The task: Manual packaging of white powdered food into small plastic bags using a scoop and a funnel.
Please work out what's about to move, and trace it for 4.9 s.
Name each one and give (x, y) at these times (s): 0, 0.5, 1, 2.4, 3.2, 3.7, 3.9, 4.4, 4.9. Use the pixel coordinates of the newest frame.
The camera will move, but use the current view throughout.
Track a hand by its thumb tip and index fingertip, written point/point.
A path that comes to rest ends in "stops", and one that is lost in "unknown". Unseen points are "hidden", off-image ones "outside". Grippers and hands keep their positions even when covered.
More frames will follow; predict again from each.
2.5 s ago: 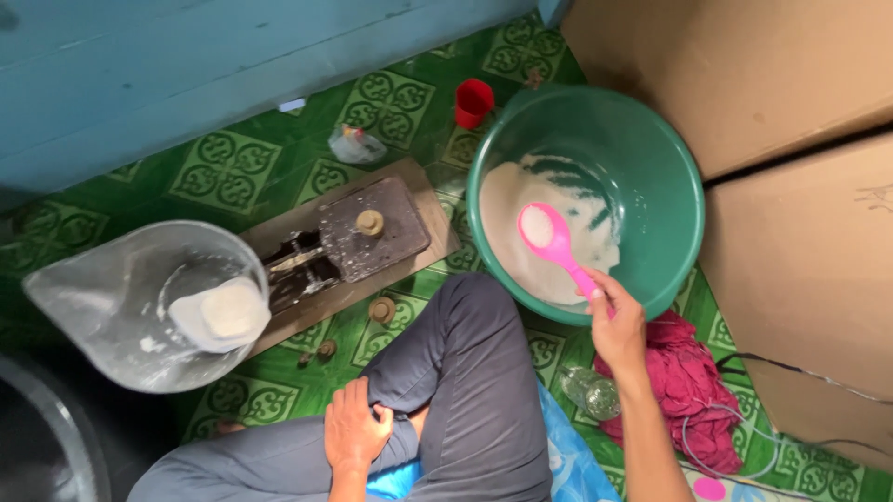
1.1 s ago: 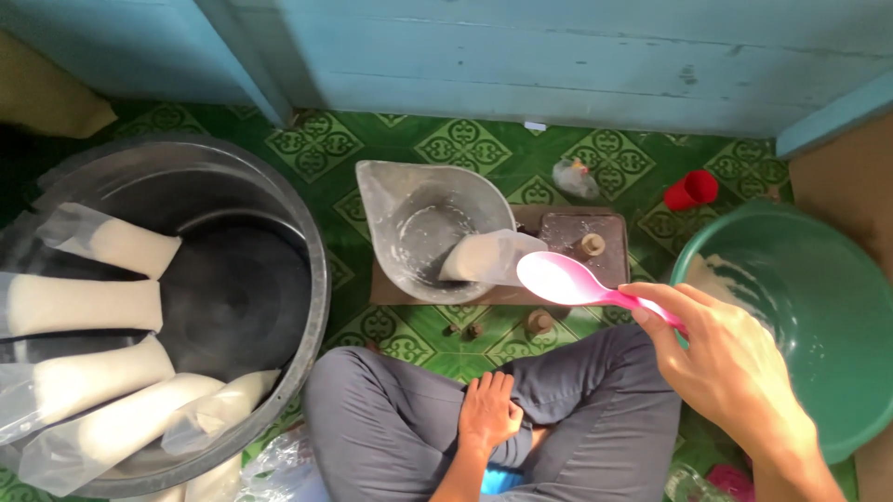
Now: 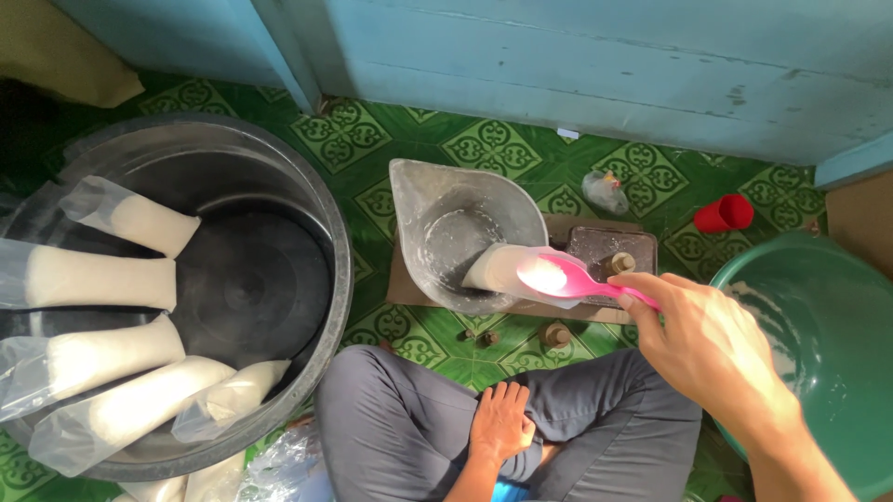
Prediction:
pink plastic spoon: (582, 283) (563, 275) (550, 271) (587, 282) (739, 314) (808, 381) (813, 395) (784, 400) (765, 398)
left hand: (522, 418)/(519, 398) (521, 417)/(518, 399) (519, 416)/(516, 397) (521, 414)/(519, 394) (528, 413)/(528, 391) (534, 419)/(533, 390) stops
right hand: (631, 305)/(623, 284) (607, 288)/(596, 279) (589, 287)/(580, 271) (637, 310)/(626, 283) (781, 368)/(787, 338) (818, 430)/(834, 414) (816, 439)/(828, 422) (798, 457)/(800, 429) (789, 453)/(783, 426)

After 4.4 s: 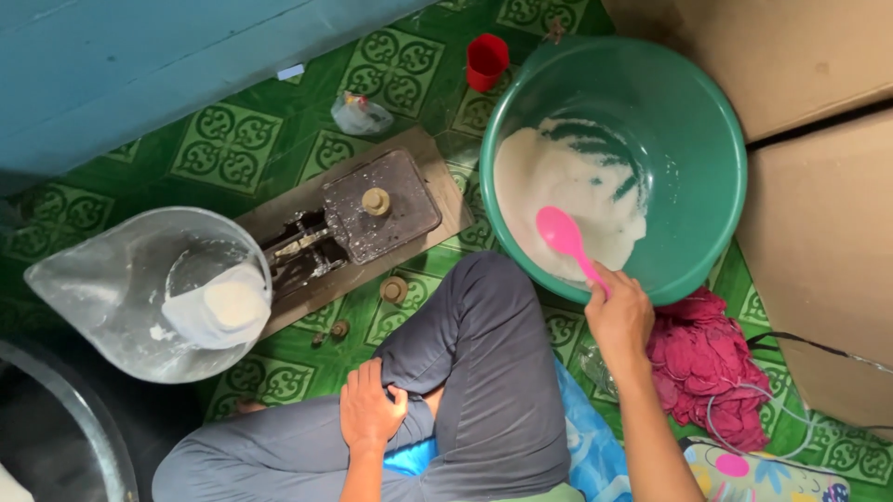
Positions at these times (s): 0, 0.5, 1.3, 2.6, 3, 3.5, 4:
pink plastic spoon: (571, 244) (560, 250) (587, 231) (288, 336) (205, 357) (189, 344) (163, 343)
left hand: (393, 389)/(378, 362) (397, 389)/(381, 361) (391, 394)/(375, 367) (386, 394)/(371, 376) stops
right hand: (600, 291)/(593, 264) (595, 289)/(584, 266) (624, 275)/(621, 252) (351, 347)/(333, 328) (258, 369)/(251, 344) (235, 356)/(235, 327) (207, 352)/(204, 320)

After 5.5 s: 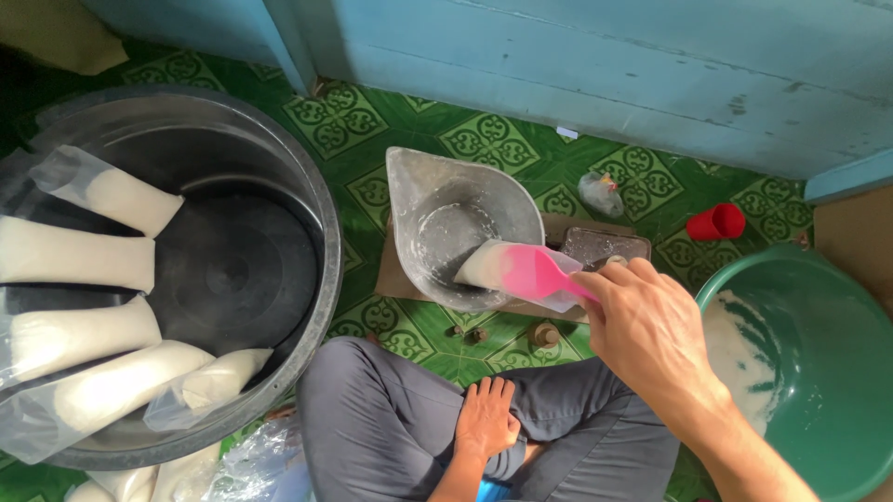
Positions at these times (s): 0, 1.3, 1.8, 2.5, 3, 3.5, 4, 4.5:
pink plastic spoon: (551, 278) (737, 314) (792, 380) (765, 401) (746, 405) (766, 393) (800, 404) (840, 388)
right hand: (593, 293)/(582, 272) (774, 374)/(793, 339) (811, 433)/(817, 418) (782, 453)/(782, 432) (768, 454)/(765, 431) (776, 449)/(774, 433) (817, 460)/(821, 442) (878, 442)/(891, 422)

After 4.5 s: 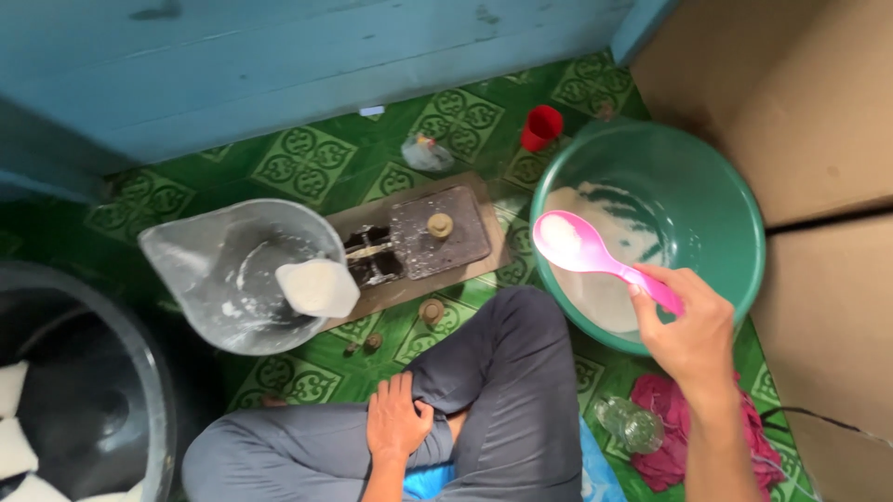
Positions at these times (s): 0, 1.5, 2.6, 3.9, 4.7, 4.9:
pink plastic spoon: (597, 258) (309, 298) (251, 304) (592, 255) (608, 284) (605, 286)
right hand: (639, 292)/(642, 269) (351, 308)/(347, 285) (309, 315)/(280, 297) (612, 300)/(621, 282) (636, 326)/(629, 304) (636, 328)/(628, 303)

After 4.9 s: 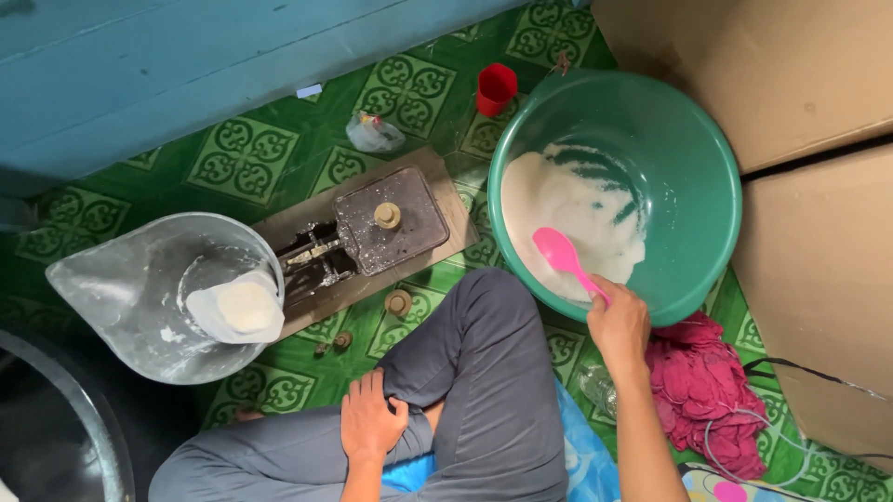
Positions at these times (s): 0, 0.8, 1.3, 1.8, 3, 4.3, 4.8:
pink plastic spoon: (568, 261) (582, 256) (591, 246) (555, 242) (212, 338) (141, 360) (119, 367)
left hand: (394, 402)/(378, 373) (394, 404)/(379, 374) (393, 405)/(377, 376) (392, 404)/(375, 377) (377, 408)/(364, 387) (369, 413)/(355, 391) (366, 414)/(353, 393)
right hand: (602, 302)/(593, 276) (611, 298)/(607, 274) (622, 293)/(620, 269) (598, 278)/(602, 248) (260, 342)/(237, 321) (186, 369)/(164, 343) (167, 372)/(136, 353)

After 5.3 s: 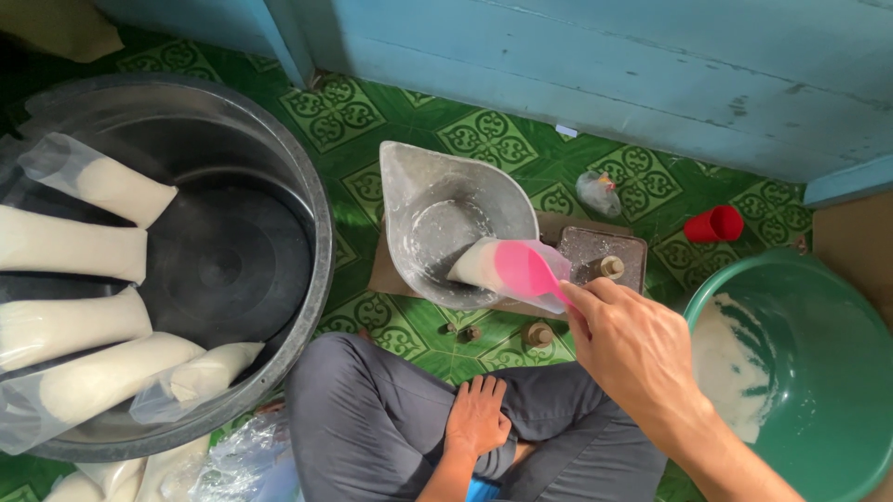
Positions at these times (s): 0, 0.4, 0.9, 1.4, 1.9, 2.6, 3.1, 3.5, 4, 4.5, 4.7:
pink plastic spoon: (537, 275) (579, 286) (714, 315) (797, 359) (772, 400) (744, 392) (741, 391) (776, 396) (815, 391) (816, 366) (773, 354)
right hand: (577, 305)/(571, 283) (622, 319)/(612, 290) (756, 367)/(773, 331) (813, 413)/(825, 392) (781, 443)/(794, 427) (754, 439)/(757, 416) (753, 439)/(757, 418) (780, 446)/(787, 429) (836, 446)/(846, 425) (858, 419)/(869, 387) (826, 410)/(828, 368)

